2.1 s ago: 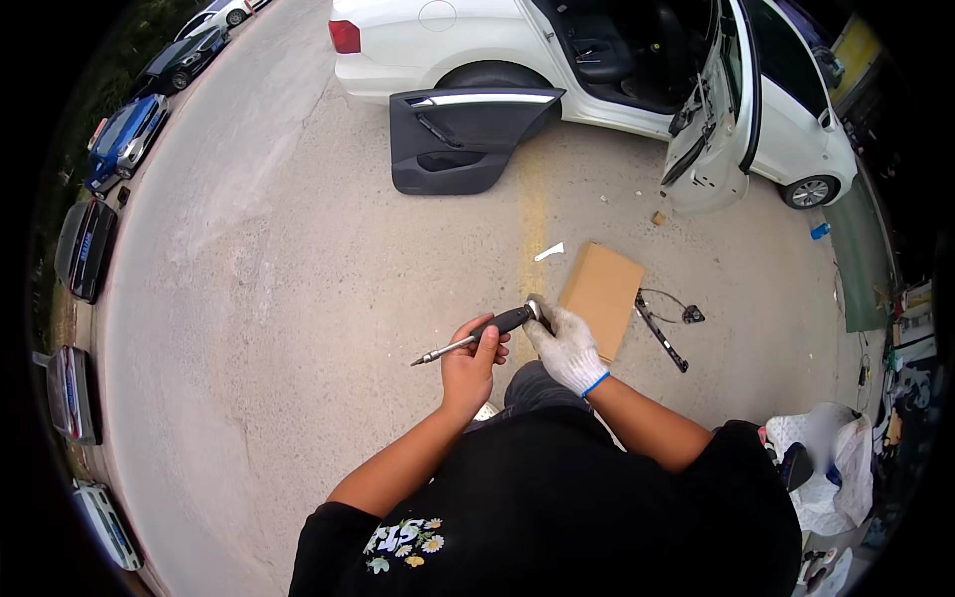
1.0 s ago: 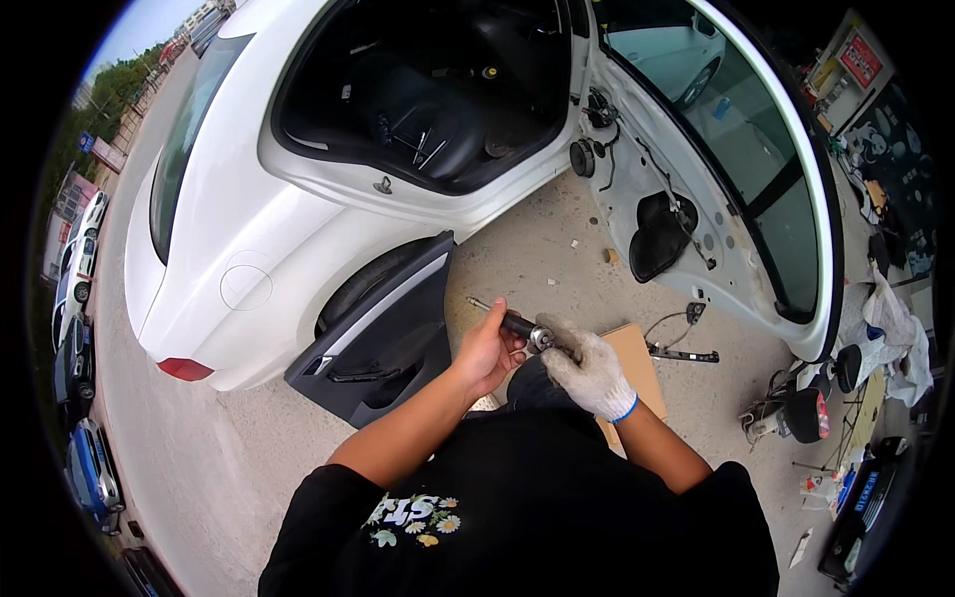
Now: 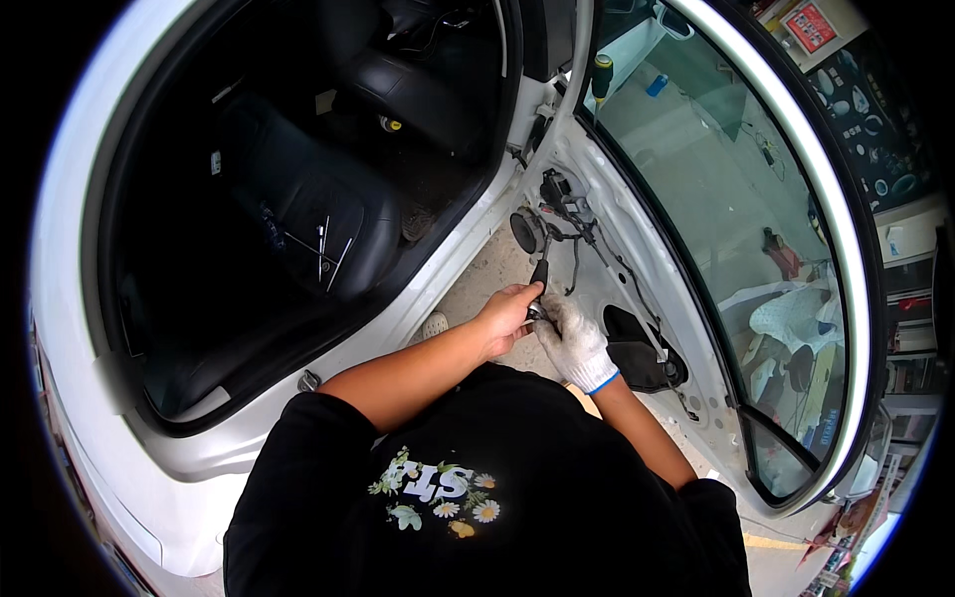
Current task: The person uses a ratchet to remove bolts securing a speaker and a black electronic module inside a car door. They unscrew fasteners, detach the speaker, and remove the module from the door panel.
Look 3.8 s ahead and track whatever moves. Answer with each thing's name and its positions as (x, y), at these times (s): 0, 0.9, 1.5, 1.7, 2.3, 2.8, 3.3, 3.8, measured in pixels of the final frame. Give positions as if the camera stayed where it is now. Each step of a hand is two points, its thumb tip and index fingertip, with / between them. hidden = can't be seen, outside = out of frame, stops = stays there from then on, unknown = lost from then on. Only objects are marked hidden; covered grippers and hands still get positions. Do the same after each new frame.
ratchet wrench with black-handled extension driver: (537, 291) (501, 242) (499, 245) (500, 244) (496, 242) (496, 237) (487, 236) (487, 235)
left hand: (540, 280)/(544, 291) (506, 242)/(502, 243) (504, 244)/(501, 247) (503, 243)/(502, 246) (504, 245)/(504, 249) (487, 228)/(497, 236) (482, 244)/(482, 252) (478, 239)/(481, 250)
right hand: (543, 324)/(548, 300) (522, 215)/(514, 218) (518, 218)/(512, 220) (517, 217)/(512, 220) (517, 221)/(511, 225) (509, 224)/(507, 225) (507, 221)/(504, 219) (508, 222)/(504, 217)

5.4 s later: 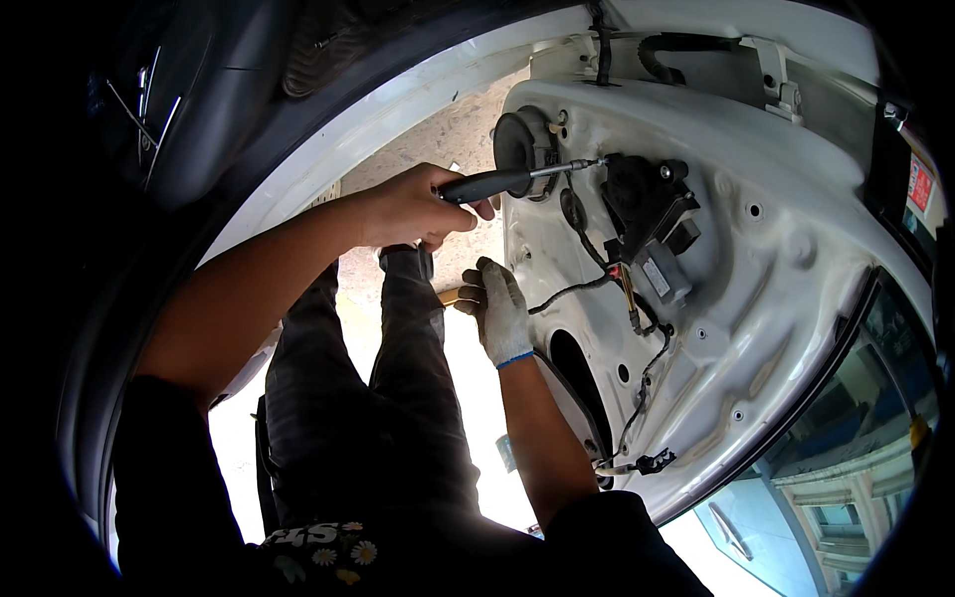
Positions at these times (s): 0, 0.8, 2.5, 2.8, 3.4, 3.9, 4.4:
ratchet wrench with black-handled extension driver: (470, 188) (461, 165) (472, 183) (481, 192) (491, 184) (482, 179) (476, 173)
left hand: (462, 204)/(487, 208) (473, 162)/(489, 186) (472, 147)/(494, 190) (509, 218)/(500, 184) (510, 194)/(504, 166) (506, 139)/(503, 164) (488, 116)/(513, 162)
right hand: (493, 268)/(480, 265) (460, 293)/(453, 290) (431, 311)/(415, 317) (400, 232)/(408, 213) (447, 161)/(415, 155) (410, 244)/(419, 247) (421, 290)/(402, 302)

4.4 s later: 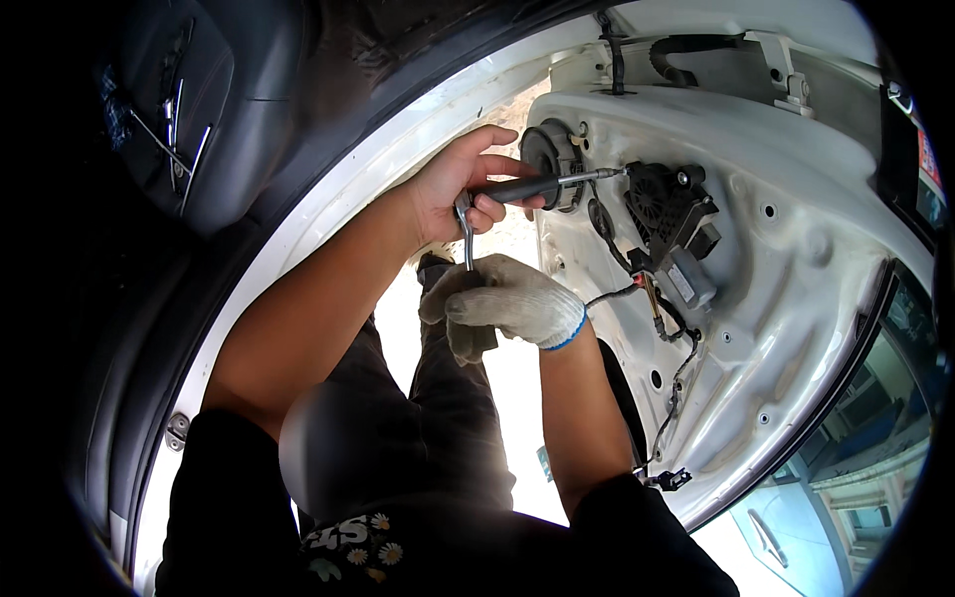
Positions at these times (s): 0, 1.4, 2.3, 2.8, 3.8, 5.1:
ratchet wrench with black-handled extension driver: (501, 191) (532, 193) (508, 194) (527, 210) (500, 190) (498, 198)
left hand: (510, 134)/(537, 177) (547, 204)/(533, 184) (514, 162)/(510, 180) (543, 220)/(532, 198) (493, 133)/(517, 170) (517, 148)/(532, 182)
right hand: (454, 305)/(437, 316) (444, 213)/(446, 211) (457, 272)/(473, 267) (434, 207)/(444, 206) (454, 319)/(463, 327) (453, 329)/(462, 337)

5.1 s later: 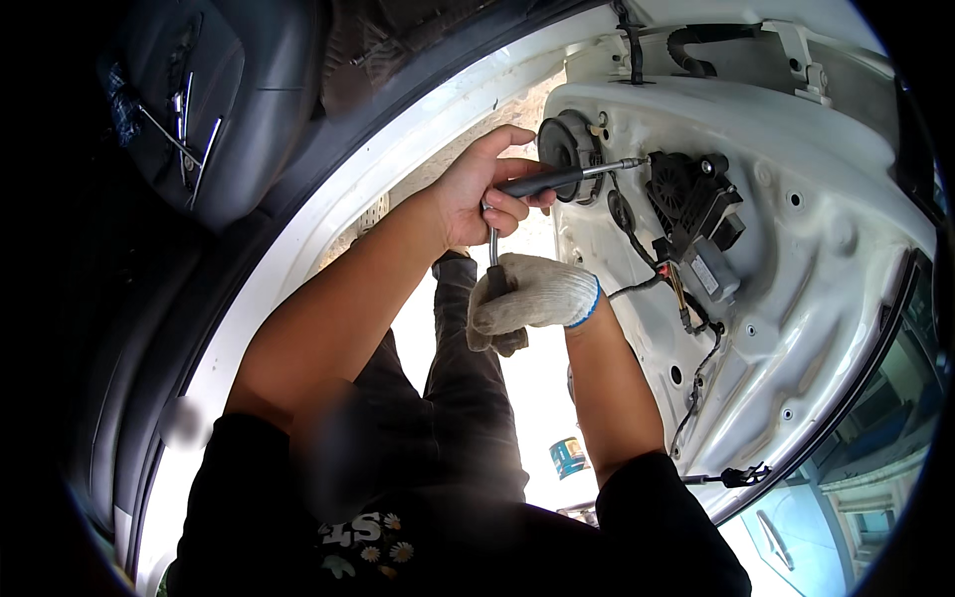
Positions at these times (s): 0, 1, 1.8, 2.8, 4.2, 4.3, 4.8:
ratchet wrench with black-handled extension driver: (519, 188) (516, 179) (561, 192) (573, 197) (548, 196) (554, 191) (564, 199)
left hand: (539, 137)/(554, 172) (537, 140)/(546, 172) (571, 212)/(568, 181) (579, 229)/(569, 193) (536, 175)/(536, 194) (543, 170)/(539, 196) (558, 174)/(547, 201)
right hand: (472, 322)/(481, 331) (473, 293)/(479, 301) (461, 198)/(470, 195) (467, 211)/(476, 208) (660, 161)/(633, 139) (664, 161)/(636, 141) (666, 164)/(645, 145)

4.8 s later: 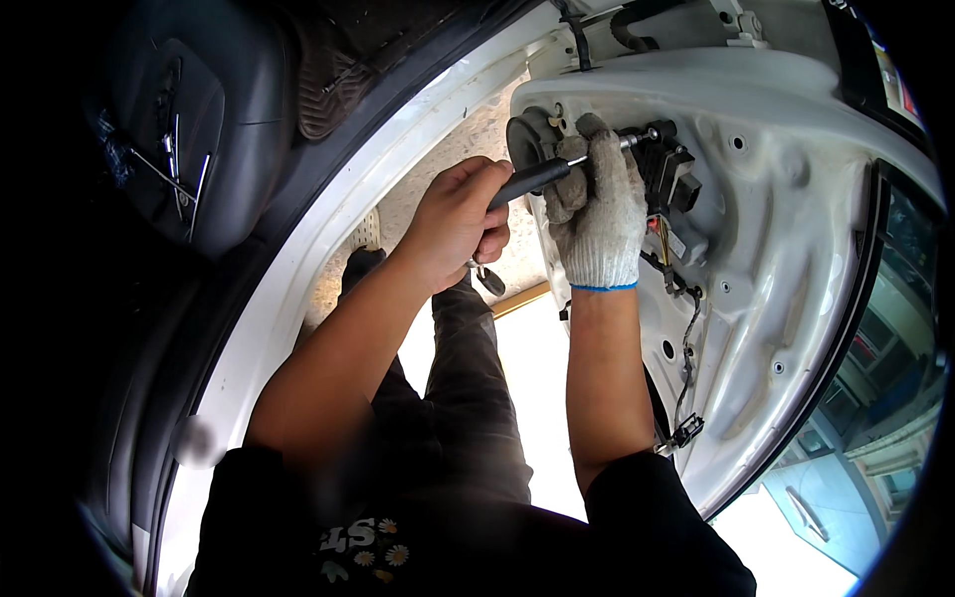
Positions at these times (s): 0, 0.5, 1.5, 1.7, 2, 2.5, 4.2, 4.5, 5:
ratchet wrench with black-handled extension driver: (516, 185) (546, 175) (525, 206) (529, 199) (525, 207) (519, 208) (531, 213) (507, 186) (512, 192)
left hand: (506, 163)/(501, 189) (538, 176)/(546, 195) (550, 180)/(559, 206) (525, 192)/(536, 210) (503, 226)/(492, 264) (511, 221)/(497, 240) (482, 193)/(497, 243) (507, 200)/(493, 187) (511, 232)/(501, 182)
right hand: (608, 135)/(586, 122) (549, 211)/(529, 181) (460, 256)/(484, 252) (466, 259)/(492, 259) (494, 268)/(514, 279) (550, 188)/(539, 206) (408, 187)/(414, 150) (507, 316)/(504, 303) (533, 323)/(556, 280)

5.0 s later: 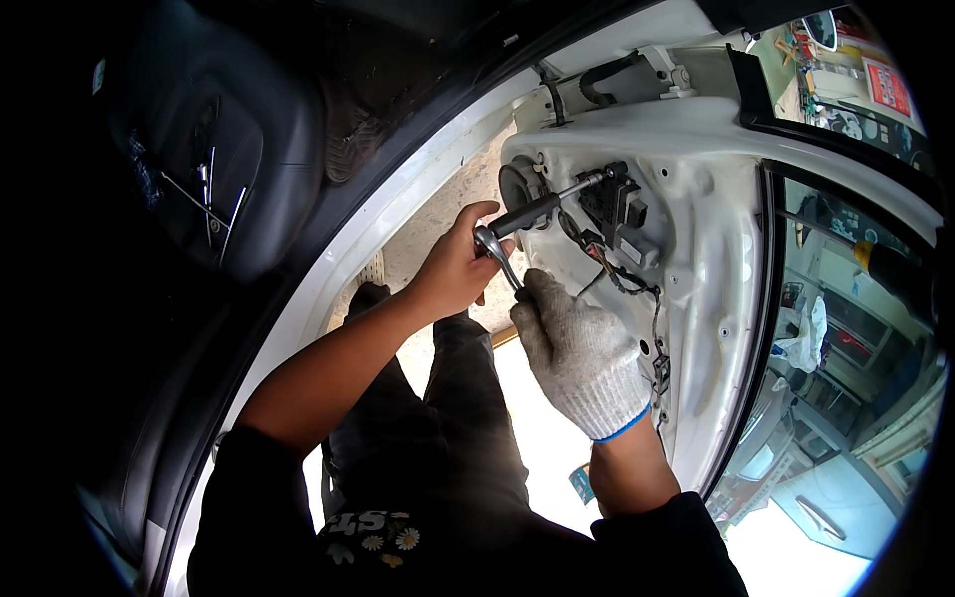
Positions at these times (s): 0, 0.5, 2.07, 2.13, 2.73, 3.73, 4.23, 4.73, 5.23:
ratchet wrench with black-handled extension driver: (507, 224) (513, 229) (567, 220) (542, 210) (519, 222) (525, 213) (543, 207) (502, 208) (506, 217)
left hand: (507, 255)/(497, 218) (522, 229)/(524, 246) (555, 195)/(560, 220) (552, 188)/(561, 218) (523, 188)/(536, 212) (551, 220)/(536, 205) (527, 199)/(528, 205) (512, 178)/(523, 202) (542, 213)/(522, 202)
right hand: (528, 311)/(542, 282) (511, 321)/(519, 305) (477, 216)/(479, 186) (484, 212)/(486, 184) (542, 256)/(543, 240) (469, 283)/(471, 279) (472, 305)/(476, 285) (484, 318)/(484, 312) (485, 318)/(475, 310)

